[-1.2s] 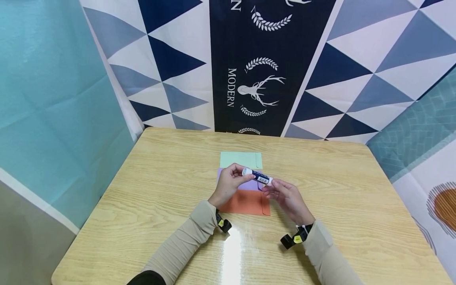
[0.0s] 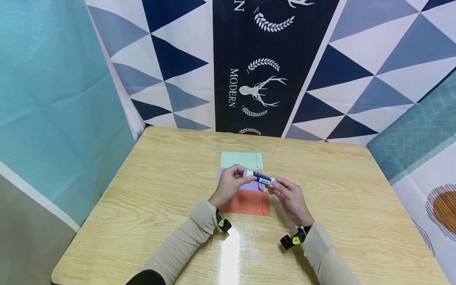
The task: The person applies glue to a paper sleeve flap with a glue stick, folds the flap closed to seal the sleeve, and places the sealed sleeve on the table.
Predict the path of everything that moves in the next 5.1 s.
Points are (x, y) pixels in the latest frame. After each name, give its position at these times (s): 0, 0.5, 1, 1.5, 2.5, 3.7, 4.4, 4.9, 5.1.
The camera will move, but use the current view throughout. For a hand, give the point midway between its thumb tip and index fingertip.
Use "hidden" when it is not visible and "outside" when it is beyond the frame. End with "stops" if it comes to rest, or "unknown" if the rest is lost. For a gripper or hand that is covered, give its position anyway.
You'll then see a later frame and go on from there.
navy and white glue stick: (261, 177) (260, 176) (261, 177) (263, 180) (264, 181) (276, 182) (283, 188) (286, 189) (286, 190)
left hand: (259, 176) (260, 174) (261, 175) (263, 179) (267, 180) (272, 181) (278, 180) (283, 181) (285, 181)
right hand: (279, 180) (279, 177) (276, 179) (270, 182) (270, 183) (281, 183) (289, 189) (294, 191) (294, 192)

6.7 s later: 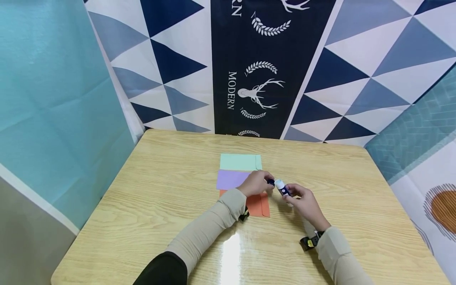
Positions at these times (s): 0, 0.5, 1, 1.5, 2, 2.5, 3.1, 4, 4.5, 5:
navy and white glue stick: (284, 190) (282, 190) (280, 187) (277, 183) (272, 185) (270, 188) stops
navy glue stick cap: (271, 182) (264, 175) (260, 176) (254, 175) (253, 179) (256, 181) stops
left hand: (282, 184) (276, 176) (270, 176) (264, 176) (264, 179) (266, 181) (265, 182) stops
right hand: (291, 191) (289, 191) (287, 188) (285, 185) (279, 186) (276, 189) (276, 189) (275, 191) (272, 191) (271, 189)

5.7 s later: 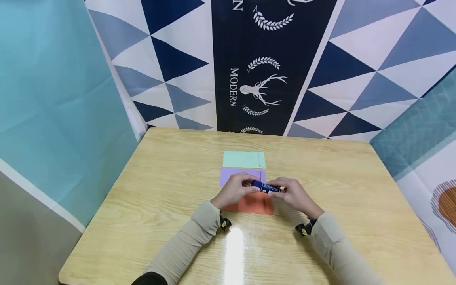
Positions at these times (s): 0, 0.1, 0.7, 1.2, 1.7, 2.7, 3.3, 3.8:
navy and white glue stick: (271, 188) (271, 188) (271, 188) (273, 187) (274, 185) (291, 177) (297, 179) (297, 179)
navy glue stick cap: (257, 184) (257, 185) (259, 184) (260, 183) (262, 183) (282, 172) (289, 176) (289, 175)
left hand: (268, 186) (268, 187) (269, 186) (271, 185) (267, 183) (251, 172) (245, 171) (242, 171)
right hand: (274, 189) (275, 190) (274, 189) (276, 188) (277, 187) (296, 178) (303, 180) (303, 179)

